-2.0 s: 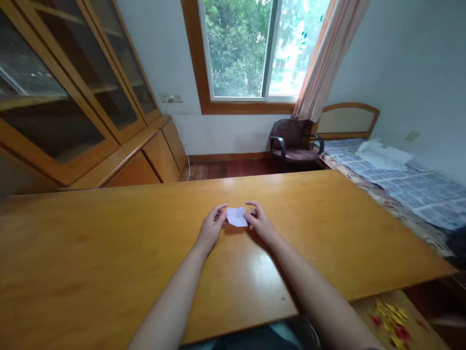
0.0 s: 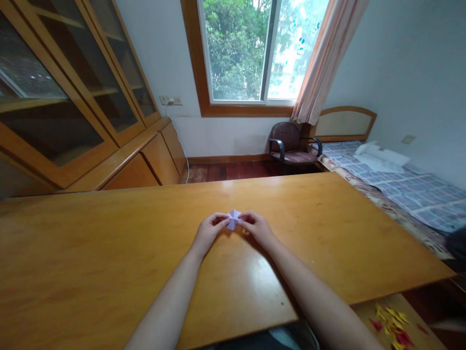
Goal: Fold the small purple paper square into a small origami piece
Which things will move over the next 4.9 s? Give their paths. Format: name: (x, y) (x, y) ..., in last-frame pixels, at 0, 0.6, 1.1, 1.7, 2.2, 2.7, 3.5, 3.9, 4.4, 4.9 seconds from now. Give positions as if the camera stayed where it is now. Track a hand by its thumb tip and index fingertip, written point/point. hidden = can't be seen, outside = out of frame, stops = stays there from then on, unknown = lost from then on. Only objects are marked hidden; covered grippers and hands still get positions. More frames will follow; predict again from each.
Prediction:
left hand: (229, 221)/(228, 218) (232, 223)/(233, 222) (231, 223)/(232, 224) (231, 222)/(230, 222) (232, 225)/(232, 222) (231, 224)/(230, 220) (234, 226)/(234, 227) (234, 225)/(235, 228) (232, 224)/(231, 218) (234, 228)/(232, 216)
right hand: (238, 222)/(238, 219) (237, 225)/(235, 223) (235, 225)/(235, 226) (237, 222)/(236, 225) (237, 225)/(236, 227) stops

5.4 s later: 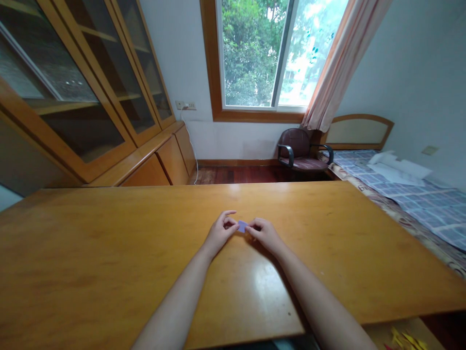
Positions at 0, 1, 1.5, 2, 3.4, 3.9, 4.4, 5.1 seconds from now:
left hand: (238, 225)/(235, 213) (241, 228)/(241, 232) (240, 229)/(240, 233) (241, 228)/(242, 231) (237, 226)/(236, 232) (240, 227)/(239, 230) (236, 222)/(235, 228) (240, 227)/(240, 229)

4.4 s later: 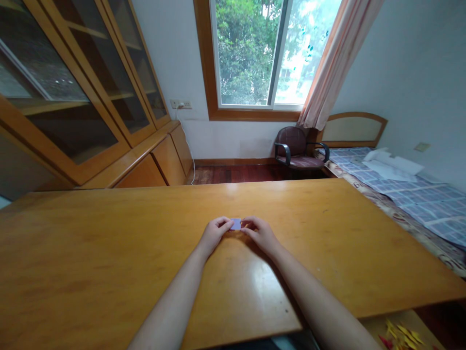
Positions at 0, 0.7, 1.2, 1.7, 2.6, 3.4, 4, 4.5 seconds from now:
left hand: (233, 222)/(232, 227) (237, 226)/(237, 228) (238, 227)/(237, 221) (239, 230)/(239, 218) (239, 228)/(238, 224) (241, 231)/(238, 226) stops

